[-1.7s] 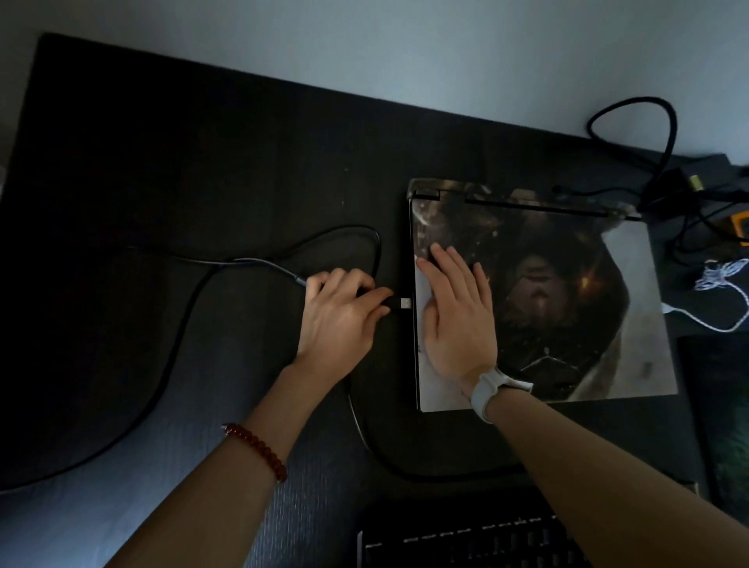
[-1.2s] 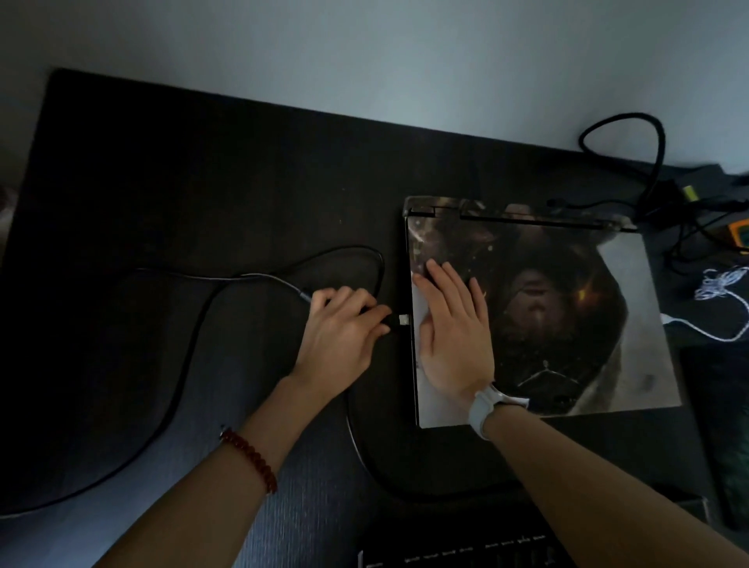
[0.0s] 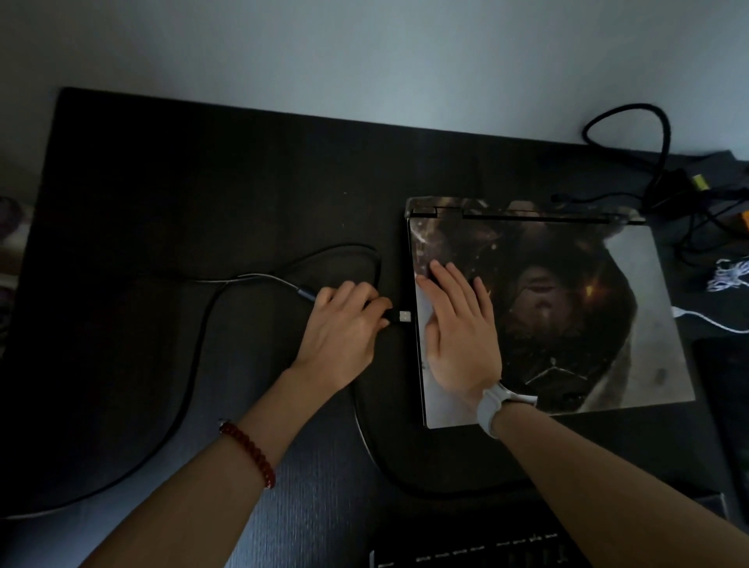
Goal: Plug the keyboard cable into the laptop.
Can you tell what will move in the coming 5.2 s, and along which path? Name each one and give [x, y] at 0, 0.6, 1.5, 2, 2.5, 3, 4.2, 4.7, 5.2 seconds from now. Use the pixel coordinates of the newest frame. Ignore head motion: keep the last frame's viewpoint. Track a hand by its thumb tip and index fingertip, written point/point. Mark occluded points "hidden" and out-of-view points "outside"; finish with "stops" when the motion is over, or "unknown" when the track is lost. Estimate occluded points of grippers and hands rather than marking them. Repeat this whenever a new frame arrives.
black keyboard USB cable: [394, 316] [396, 315] [395, 317] [400, 320] [401, 320] [386, 339] [389, 324] [399, 316] [398, 317]
left hand: [379, 324]/[383, 307] [380, 300]/[383, 303] [388, 327]/[384, 312] [391, 330]/[391, 313] [389, 329]/[392, 312] [375, 347]/[377, 330] [381, 332]/[385, 319] [392, 319]/[397, 308] [391, 330]/[388, 308]
right hand: [433, 312]/[421, 274] [433, 310]/[422, 274] [431, 310]/[422, 273] [432, 312]/[423, 272] [431, 311]/[423, 272] [416, 332]/[406, 293] [432, 310]/[421, 270] stops

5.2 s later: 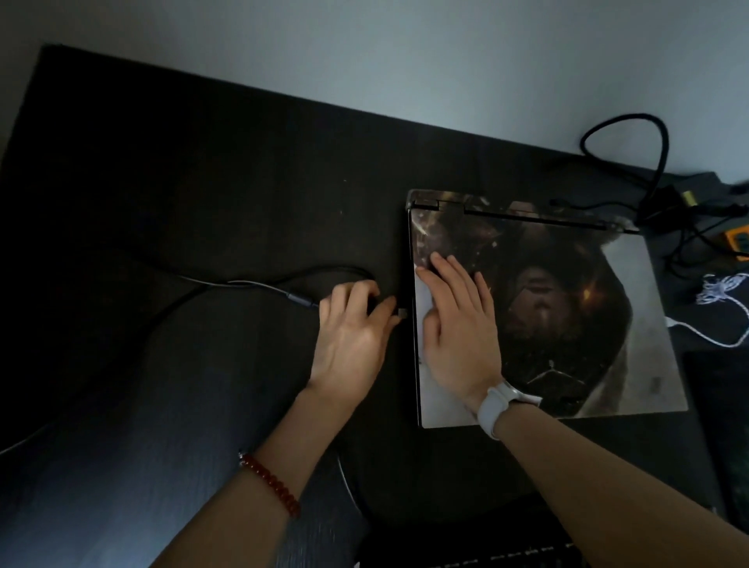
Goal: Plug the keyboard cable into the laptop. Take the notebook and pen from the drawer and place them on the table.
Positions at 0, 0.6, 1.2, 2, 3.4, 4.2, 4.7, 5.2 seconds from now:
black keyboard USB cable: [394, 313] [395, 330] [400, 327] [400, 324] [402, 320] [421, 363] hidden hidden
left hand: [387, 327]/[385, 303] [376, 319]/[381, 301] [384, 319]/[388, 297] [385, 320]/[391, 300] [397, 319]/[401, 297] [383, 516]/[366, 459] outside outside
right hand: [434, 308]/[420, 265] [437, 307]/[423, 266] [435, 308]/[423, 266] [434, 308]/[421, 265] [434, 309]/[422, 264] outside/[574, 515] outside outside

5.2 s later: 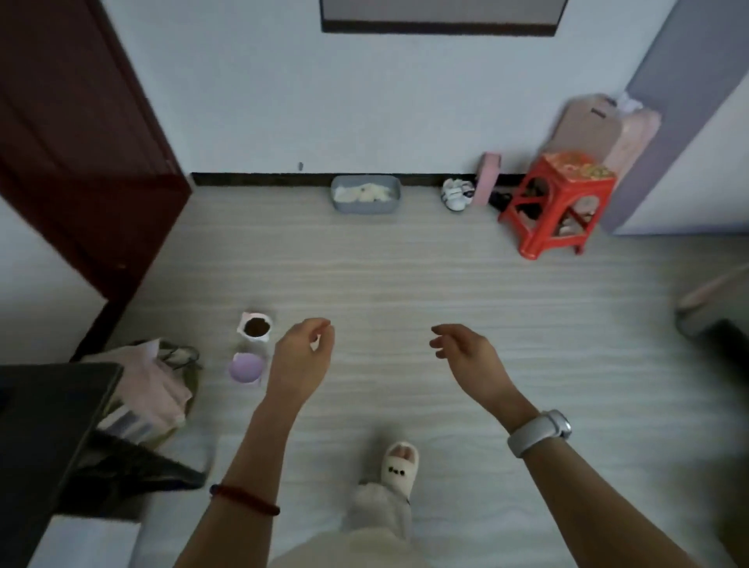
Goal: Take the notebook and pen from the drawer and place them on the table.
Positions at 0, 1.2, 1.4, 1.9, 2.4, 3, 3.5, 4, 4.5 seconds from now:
left hand: [327, 329]/[328, 324] [723, 102]/[721, 105] [748, 94]/[745, 97] outside outside outside outside outside outside
right hand: [447, 337]/[431, 328] outside outside outside outside outside outside outside outside

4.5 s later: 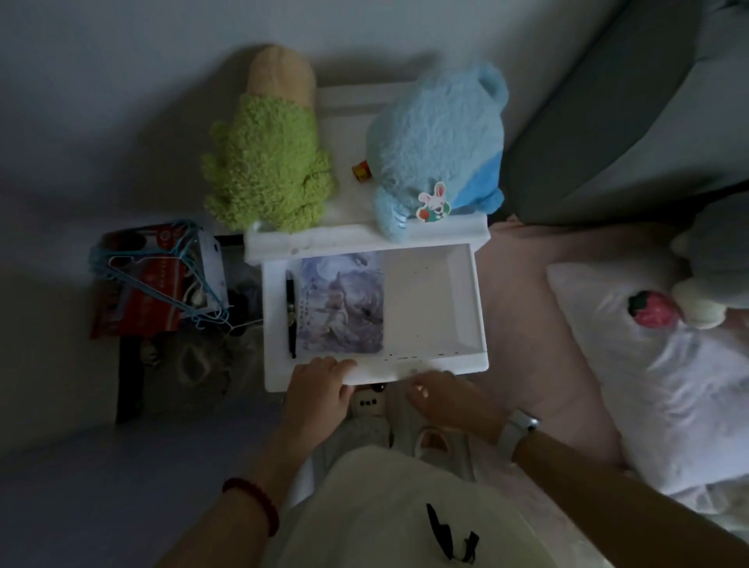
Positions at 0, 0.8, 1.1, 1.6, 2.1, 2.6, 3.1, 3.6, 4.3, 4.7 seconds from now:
white top drawer with black knob: [374, 322] [382, 320] [382, 320] [382, 320] [382, 320] [375, 321] [365, 265] [267, 333] hidden hidden
purple illustrated notebook: [341, 303] [344, 303] [375, 306] [385, 302] [345, 352] [227, 282] [228, 218] [453, 282] hidden hidden
black pen: [291, 316] [291, 292] [295, 294] [323, 296] [274, 337] [175, 302] [173, 225] [348, 241] hidden hidden
left hand: [351, 380]/[354, 360] [334, 297]/[294, 290] [319, 310]/[315, 299] [324, 308]/[326, 304] [300, 339]/[291, 335] [185, 310]/[178, 319] [183, 231]/[179, 248] [376, 240]/[367, 270] outside unknown
right hand: [408, 382]/[404, 388] [362, 307]/[375, 314] [400, 296]/[405, 301] [417, 293]/[413, 300] [428, 352]/[419, 353] [424, 364]/[359, 370] [377, 276]/[343, 254] [518, 294]/[493, 303] unknown

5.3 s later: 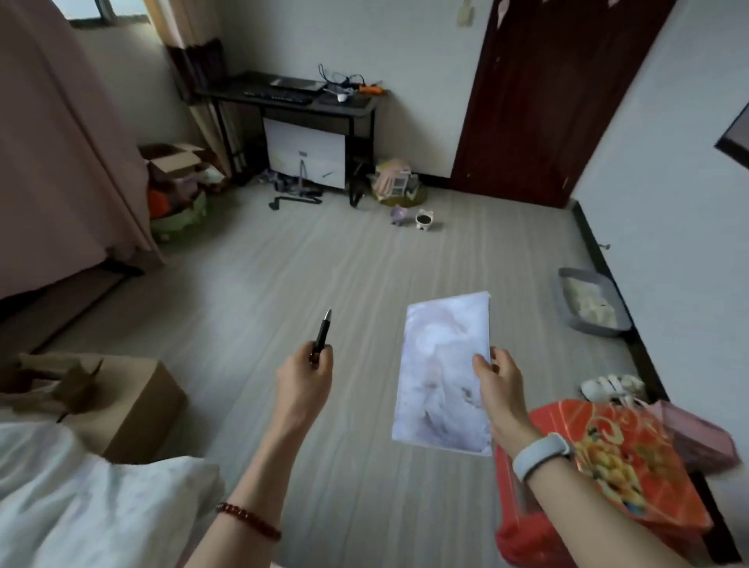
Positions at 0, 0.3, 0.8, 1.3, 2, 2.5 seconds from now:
purple illustrated notebook: [444, 375] [366, 240] [317, 147] [268, 96] [239, 76] [222, 87]
black pen: [321, 337] [267, 220] [253, 126] [224, 81] [205, 62] [201, 75]
left hand: [324, 350]/[325, 364] [271, 223]/[273, 234] [255, 128]/[258, 133] [226, 83]/[228, 85] [203, 63]/[206, 64] [199, 76]/[201, 78]
right hand: [476, 358]/[475, 361] [385, 225]/[384, 227] [329, 137]/[329, 140] [277, 88]/[276, 90] [246, 73]/[245, 75] [229, 85]/[230, 87]

